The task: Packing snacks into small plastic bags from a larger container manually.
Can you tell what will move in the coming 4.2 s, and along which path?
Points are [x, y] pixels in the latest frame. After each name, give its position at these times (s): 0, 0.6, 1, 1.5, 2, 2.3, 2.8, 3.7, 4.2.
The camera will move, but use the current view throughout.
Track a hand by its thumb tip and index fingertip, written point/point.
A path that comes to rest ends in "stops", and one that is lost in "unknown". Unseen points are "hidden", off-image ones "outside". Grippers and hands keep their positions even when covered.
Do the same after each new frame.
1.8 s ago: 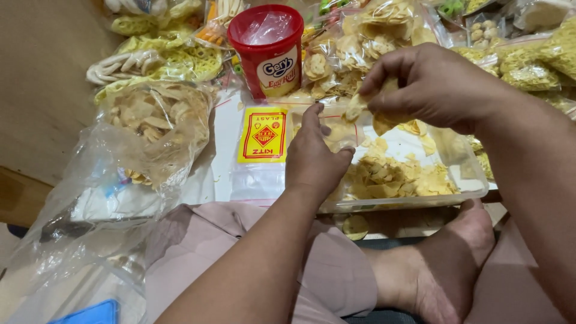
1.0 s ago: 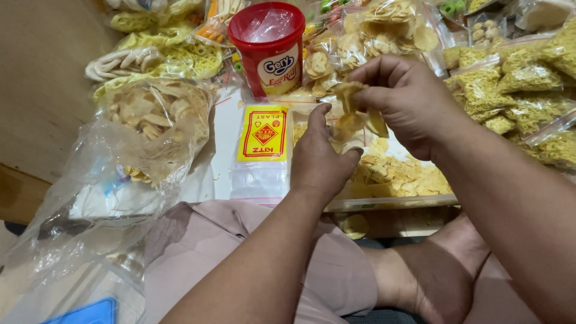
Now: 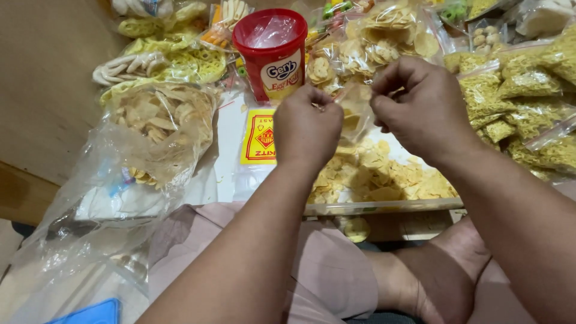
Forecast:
small clear zip bag: [349, 117] [350, 127] [351, 136] [346, 135] [345, 143] [350, 157] [350, 158] [353, 164] [345, 142]
left hand: [333, 110]/[334, 108] [327, 113]/[329, 114] [345, 119]/[338, 112] [318, 114]/[321, 116] [327, 117]/[329, 120] [336, 133]/[334, 123] [336, 134]/[337, 132] [353, 137]/[327, 144] [350, 124]/[341, 139]
right hand: [379, 103]/[373, 94] [375, 113]/[362, 105] [370, 121]/[363, 111] [378, 110]/[378, 92] [380, 124]/[375, 105] [370, 129]/[371, 124] [369, 130]/[371, 124] [372, 131]/[374, 135] [368, 106]/[368, 111]

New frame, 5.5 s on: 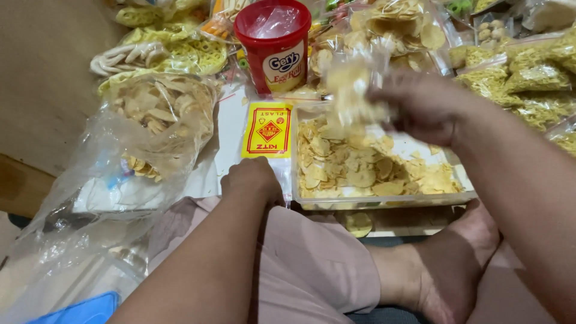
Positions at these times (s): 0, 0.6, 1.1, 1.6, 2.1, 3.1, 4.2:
small clear zip bag: [355, 97] [313, 70] stops
small clear zip bag: hidden hidden [283, 158] [348, 160] [351, 177] [360, 154] [279, 133]
left hand: [275, 200]/[264, 173] [269, 183]/[269, 185] [234, 107]/[258, 129] [330, 137]/[330, 143] [357, 140]/[340, 162] [348, 158]/[347, 142] [298, 150]/[254, 101]
right hand: [356, 95]/[381, 94] [363, 165]/[360, 157] [360, 140]/[356, 145] [370, 142]/[373, 139] [350, 161]/[345, 163] [380, 136]/[372, 133] [326, 147]/[345, 117]

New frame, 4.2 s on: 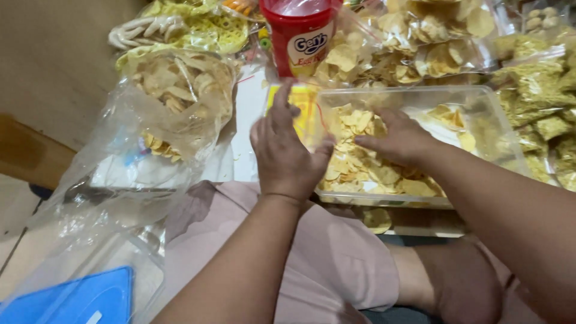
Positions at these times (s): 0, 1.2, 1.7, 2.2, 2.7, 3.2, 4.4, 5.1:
small clear zip bag: [311, 121] [383, 133] [380, 123] [383, 120] [396, 110] [387, 117] [378, 117] [391, 122]
handful of yellow chips: hidden [406, 118] [415, 111] [401, 111] [399, 101] hidden hidden hidden
handful of yellow chips: hidden hidden hidden hidden hidden hidden [436, 114] [412, 94]
left hand: [328, 141]/[287, 86] [374, 155]/[369, 77] [383, 151]/[369, 69] [400, 146]/[372, 60] [421, 127]/[386, 35] [364, 104]/[365, 97] [348, 121]/[359, 99] [360, 118]/[382, 94]
right hand: [354, 139]/[375, 108] [406, 135]/[385, 110] [401, 114]/[395, 81] [405, 116]/[398, 98] [403, 115]/[402, 125] [412, 134]/[413, 130] [431, 123]/[428, 114] [398, 105]/[397, 85]

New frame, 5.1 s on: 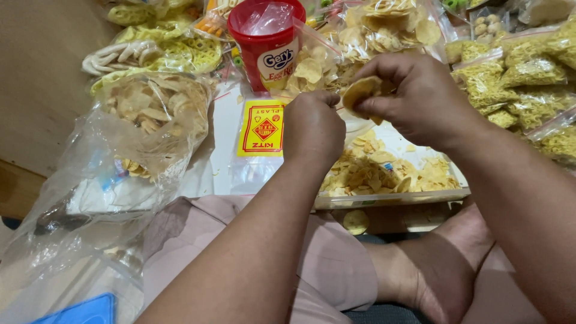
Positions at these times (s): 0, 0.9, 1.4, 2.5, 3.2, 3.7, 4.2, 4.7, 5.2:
small clear zip bag: [351, 124] [352, 119] [349, 119] [343, 119] [357, 127] [356, 123] [341, 112] [341, 124] [350, 125]
handful of yellow chips: [363, 96] [365, 110] hidden hidden hidden hidden hidden hidden hidden
handful of yellow chips: hidden hidden hidden [387, 158] [356, 115] hidden hidden hidden hidden
handful of yellow chips: hidden hidden hidden hidden hidden hidden hidden [382, 140] [359, 110]
left hand: [322, 122]/[340, 99] [323, 119]/[336, 102] [326, 125]/[334, 107] [313, 132]/[323, 101] [340, 128]/[343, 106] [335, 132]/[345, 108] [320, 116]/[324, 96] [319, 128]/[324, 109] [326, 136]/[334, 109]
right hand: [352, 107]/[348, 89] [373, 97]/[355, 87] [357, 107]/[361, 95] [391, 143]/[388, 140] [352, 105]/[351, 99] [369, 84]/[377, 65] [350, 199]/[336, 166] [384, 158]/[375, 139] [371, 122]/[354, 104]

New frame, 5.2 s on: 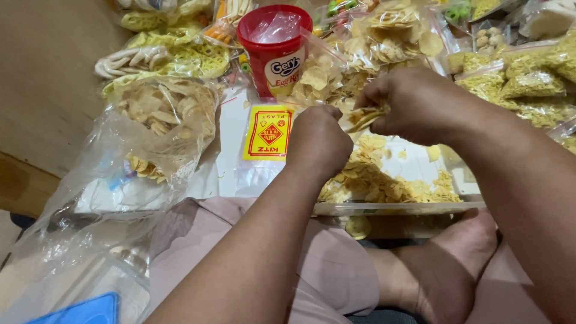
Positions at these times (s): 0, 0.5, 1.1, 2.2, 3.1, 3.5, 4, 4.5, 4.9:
small clear zip bag: [355, 131] [357, 129] [355, 122] [344, 127] [329, 145] [338, 144] [352, 151] [338, 144] [350, 153]
handful of yellow chips: hidden hidden hidden hidden hidden [383, 106] [363, 145] hidden hidden
left hand: [331, 141]/[339, 116] [359, 134]/[345, 115] [344, 131]/[337, 104] [369, 153]/[303, 88] [347, 160]/[303, 116] [353, 159]/[313, 111] [358, 169]/[335, 113] [351, 158]/[313, 113] [338, 134]/[340, 132]
right hand: [375, 129]/[359, 110] [373, 126]/[349, 89] [377, 106]/[359, 85] [360, 107]/[359, 110] [354, 181]/[355, 170] [378, 112]/[381, 105] [361, 148]/[359, 136] [355, 139]/[356, 126] [375, 125]/[372, 117]

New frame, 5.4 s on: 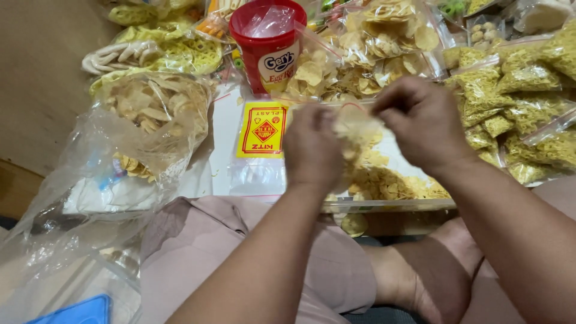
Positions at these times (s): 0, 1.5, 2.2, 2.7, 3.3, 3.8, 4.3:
small clear zip bag: [355, 140] [356, 165] [367, 157] [362, 129] [359, 158] [355, 158] [361, 42]
left hand: [324, 117]/[332, 118] [357, 139]/[356, 141] [360, 136]/[332, 151] [370, 133]/[361, 139] [378, 128]/[354, 153] [355, 130]/[343, 142] [280, 202]/[267, 177]
right hand: [377, 111]/[373, 109] [371, 143]/[366, 138] [382, 133]/[384, 129] [408, 92]/[398, 104] [371, 157]/[370, 156] [365, 165]/[360, 165] [395, 33]/[383, 50]

